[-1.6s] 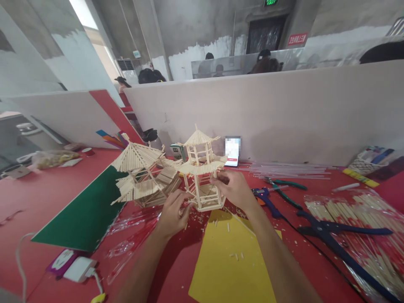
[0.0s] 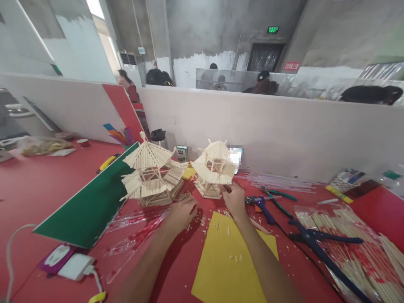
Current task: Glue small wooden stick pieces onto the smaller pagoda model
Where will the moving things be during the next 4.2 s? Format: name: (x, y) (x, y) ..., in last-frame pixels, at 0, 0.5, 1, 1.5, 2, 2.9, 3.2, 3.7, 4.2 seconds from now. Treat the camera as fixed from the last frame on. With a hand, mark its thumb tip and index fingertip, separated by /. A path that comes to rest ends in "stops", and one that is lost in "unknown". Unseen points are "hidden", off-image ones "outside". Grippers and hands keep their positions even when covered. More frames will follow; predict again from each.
small wooden stick pieces: (235, 258) (235, 258) (235, 258) (235, 258) hidden hidden hidden (227, 227) (229, 226)
left hand: (195, 207)/(197, 209) (196, 211)/(202, 211) (218, 231)/(223, 224) (224, 233)/(225, 231) (238, 265)/(242, 260) (228, 244)/(236, 246) (229, 241)/(236, 242) (228, 229)/(228, 229) (228, 228)/(228, 229)
right hand: (220, 184)/(220, 187) (231, 197)/(228, 195) (231, 235)/(232, 234) (236, 237)/(233, 232) (243, 241)/(238, 238) (247, 258)/(244, 257) (240, 246)/(238, 245) (233, 231)/(228, 230) (234, 230)/(233, 233)

